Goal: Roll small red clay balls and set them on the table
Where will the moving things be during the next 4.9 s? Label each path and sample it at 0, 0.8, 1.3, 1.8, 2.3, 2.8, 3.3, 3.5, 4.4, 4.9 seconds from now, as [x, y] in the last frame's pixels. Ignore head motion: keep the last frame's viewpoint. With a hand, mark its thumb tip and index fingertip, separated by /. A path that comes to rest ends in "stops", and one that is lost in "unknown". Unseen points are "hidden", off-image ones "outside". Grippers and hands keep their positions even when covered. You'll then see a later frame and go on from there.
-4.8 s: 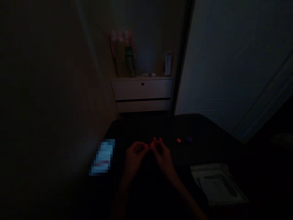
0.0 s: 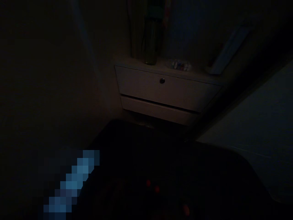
small red clay ball: hidden hidden hidden [133, 196] [136, 209] [135, 216] [136, 213] [137, 212] [137, 212] [130, 213]
small red clay ball: hidden hidden hidden [160, 210] outside outside outside outside hidden hidden

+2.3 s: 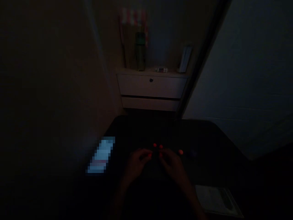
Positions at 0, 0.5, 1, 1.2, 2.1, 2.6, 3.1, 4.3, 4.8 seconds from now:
left hand: [150, 156]/[153, 153] [149, 153]/[153, 155] [150, 154]/[153, 153] [151, 155]/[153, 153] [151, 154]/[153, 154] [147, 149]/[149, 156] [148, 154]/[151, 155] stops
right hand: [161, 155]/[157, 153] [161, 158]/[158, 151] [162, 156]/[160, 152] [163, 155]/[160, 154] [161, 156]/[158, 151] [147, 158]/[144, 153] [149, 158]/[146, 154] [149, 159]/[146, 154] [151, 159]/[148, 149]

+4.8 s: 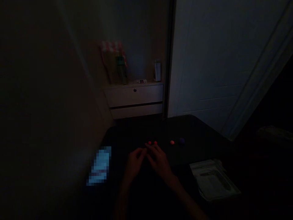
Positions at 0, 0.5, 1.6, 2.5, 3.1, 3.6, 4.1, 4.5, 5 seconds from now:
right hand: [148, 154]/[144, 145] [148, 156]/[143, 148] [145, 157]/[143, 156] [144, 157]/[142, 151] [146, 156]/[143, 150] [146, 156]/[142, 151] [145, 157]/[143, 154] [146, 156]/[142, 151] [146, 156]/[142, 151]

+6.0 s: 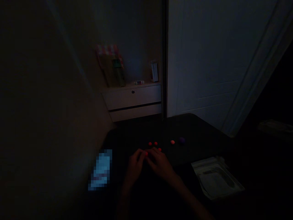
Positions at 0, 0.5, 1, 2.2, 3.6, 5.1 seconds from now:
left hand: [146, 151]/[147, 156] [147, 154]/[145, 153] [146, 151]/[147, 150] [145, 150]/[146, 156] [148, 153]/[146, 158] [147, 154]/[145, 152]

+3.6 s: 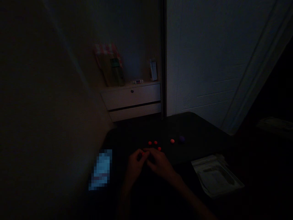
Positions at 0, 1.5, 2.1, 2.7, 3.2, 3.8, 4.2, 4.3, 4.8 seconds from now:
small red clay ball: [146, 152] [143, 152] [143, 151] [145, 154] [145, 153] [140, 151] [144, 152] stops
left hand: [148, 152]/[146, 157] [147, 153]/[145, 152] [142, 148]/[145, 149] [149, 154]/[147, 154] [147, 152]/[144, 156] [141, 149]/[143, 147] [147, 153]/[144, 149] [148, 153]/[145, 149] [147, 151]/[148, 151]

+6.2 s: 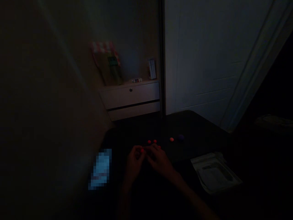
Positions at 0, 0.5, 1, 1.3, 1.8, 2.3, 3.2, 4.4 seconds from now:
left hand: [146, 150]/[144, 149] [145, 148]/[145, 154] [143, 148]/[143, 147] [140, 147]/[142, 146] [142, 147]/[142, 150] [144, 147]/[143, 154] [146, 149]/[144, 152] [147, 151]/[143, 151]

